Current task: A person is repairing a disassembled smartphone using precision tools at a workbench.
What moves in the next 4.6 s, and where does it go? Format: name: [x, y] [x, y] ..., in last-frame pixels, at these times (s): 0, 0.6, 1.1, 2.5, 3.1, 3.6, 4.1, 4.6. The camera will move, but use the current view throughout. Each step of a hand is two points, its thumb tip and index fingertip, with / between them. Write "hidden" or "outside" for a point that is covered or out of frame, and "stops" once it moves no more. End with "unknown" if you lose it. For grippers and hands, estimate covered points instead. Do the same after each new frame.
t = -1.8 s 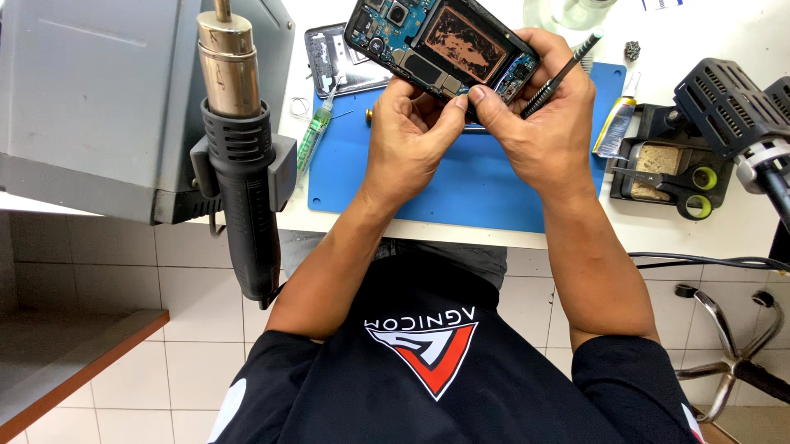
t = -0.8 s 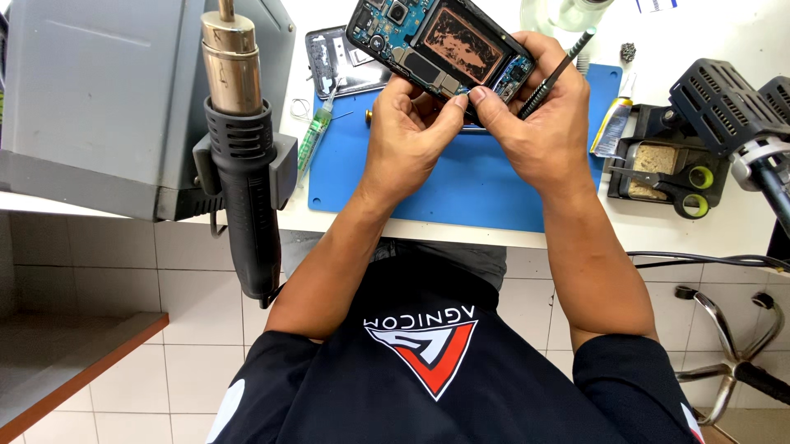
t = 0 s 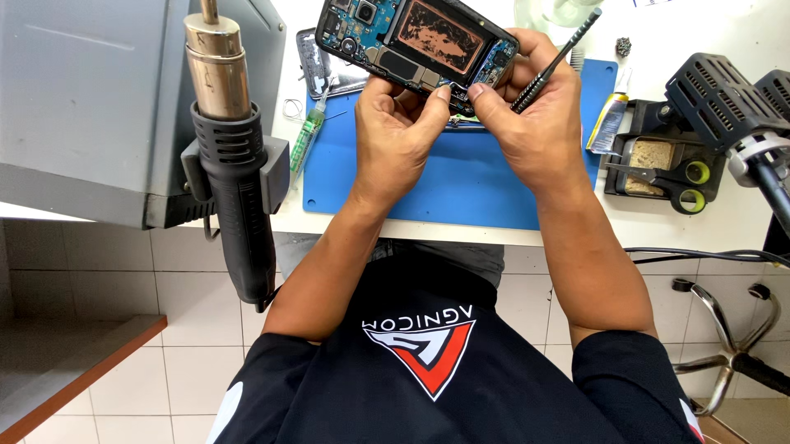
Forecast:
slim black precision tool: [554, 64] [521, 91] [533, 66] [538, 78] [549, 58] [558, 51] stops
left hand: [446, 91]/[438, 79] [446, 90]/[438, 82] [455, 93]/[450, 93] [444, 85]/[432, 71] [449, 86]/[438, 75] [451, 86]/[438, 77] [452, 90]/[444, 74] [454, 87]/[445, 65]
right hand: [473, 87]/[484, 44] [464, 87]/[505, 18] [470, 90]/[499, 46] [468, 92]/[498, 31] [472, 87]/[494, 40] [483, 88]/[491, 65] [485, 74]/[496, 70] [481, 78]/[495, 72]

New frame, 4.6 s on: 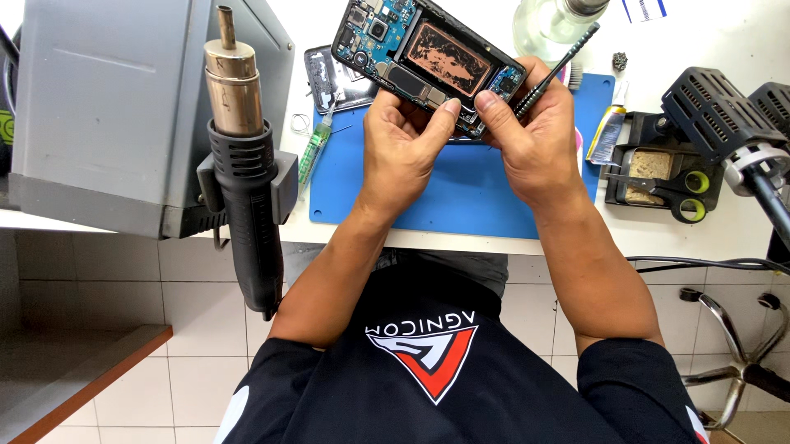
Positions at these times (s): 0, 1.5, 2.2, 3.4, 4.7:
opened smartphone with exposed circuit board: [428, 63] [387, 79] [398, 81] [389, 64] [398, 70]
slim black precision tool: [554, 74] [481, 160] stops
small black plastic speaker cover: hidden [499, 84] [511, 89] [475, 134] [481, 90]
left hand: [454, 102]/[445, 82] [374, 105]/[379, 109] [390, 105]/[385, 130] [385, 89]/[384, 84] [395, 93]/[393, 87]
right hand: [481, 94]/[493, 88] [479, 163]/[473, 146] [506, 106]/[502, 74] [487, 132]/[488, 151] [490, 106]/[505, 83]

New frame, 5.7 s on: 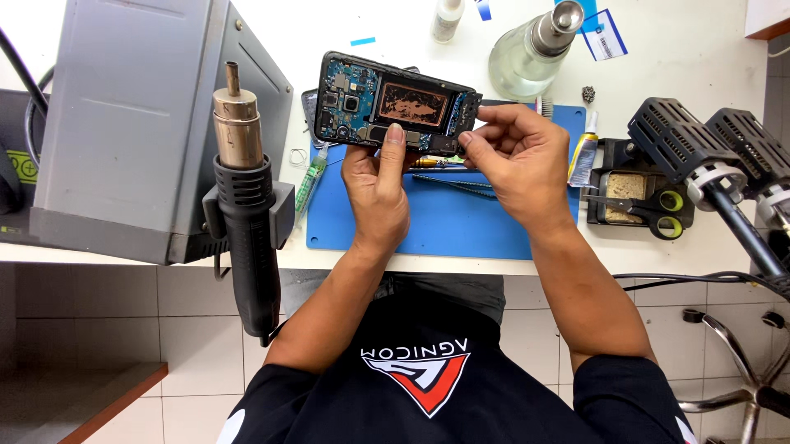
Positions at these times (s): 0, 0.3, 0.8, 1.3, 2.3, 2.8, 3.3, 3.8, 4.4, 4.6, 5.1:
opened smartphone with exposed circuit board: [396, 105] [401, 106] [403, 106] [405, 107] [417, 115] [414, 112] [418, 115] [411, 112] [408, 118] [436, 143] [455, 175]
small black plastic speaker cover: [459, 123] [463, 122] [463, 123] [468, 125] [480, 137] [477, 137] [480, 137] [473, 138] [474, 117] [502, 117] [475, 118]
left hand: [395, 128]/[394, 117] [399, 132]/[397, 118] [404, 132]/[404, 120] [403, 130]/[404, 121] [459, 140]/[459, 147] [458, 140]/[462, 150] [461, 143]/[466, 148] [460, 144]/[463, 148] [453, 144]/[455, 140] [469, 169]/[467, 143] [426, 130]/[468, 106]
right hand: [467, 137]/[477, 116] [472, 132]/[480, 115] [465, 132]/[475, 127] [461, 132]/[456, 123] [478, 122]/[468, 131] [477, 117]/[466, 130] [489, 109]/[473, 119] [483, 117]/[468, 126] [456, 141]/[465, 108] [500, 122]/[509, 82] [490, 114]/[488, 106]

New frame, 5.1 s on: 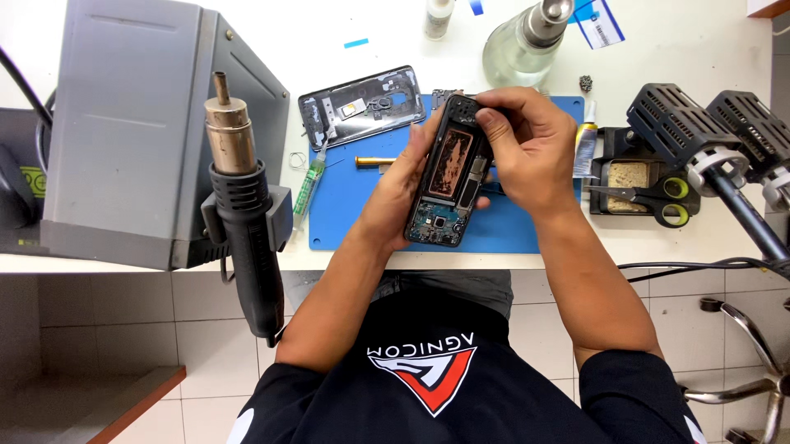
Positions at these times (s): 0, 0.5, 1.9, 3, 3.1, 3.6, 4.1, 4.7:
opened smartphone with exposed circuit board: [449, 171] [447, 168] [448, 175] [438, 157] [435, 157] [435, 157] [437, 147] [469, 177]
small black plastic speaker cover: [467, 113] [457, 112] [455, 126] [443, 104] [440, 102] [439, 100] [424, 95] [423, 176]
left hand: [417, 128]/[460, 102] [431, 136]/[450, 101] [437, 125]/[454, 133] [416, 111]/[435, 118] [414, 112]/[431, 119] [411, 111]/[429, 127] [402, 114]/[403, 85] [418, 120]/[461, 134]
right hand: [481, 108]/[479, 101] [459, 115]/[465, 108] [473, 114]/[467, 108] [457, 149]/[460, 92] [452, 157]/[456, 97] [452, 153]/[464, 90] [445, 153]/[475, 95] [477, 150]/[441, 136]

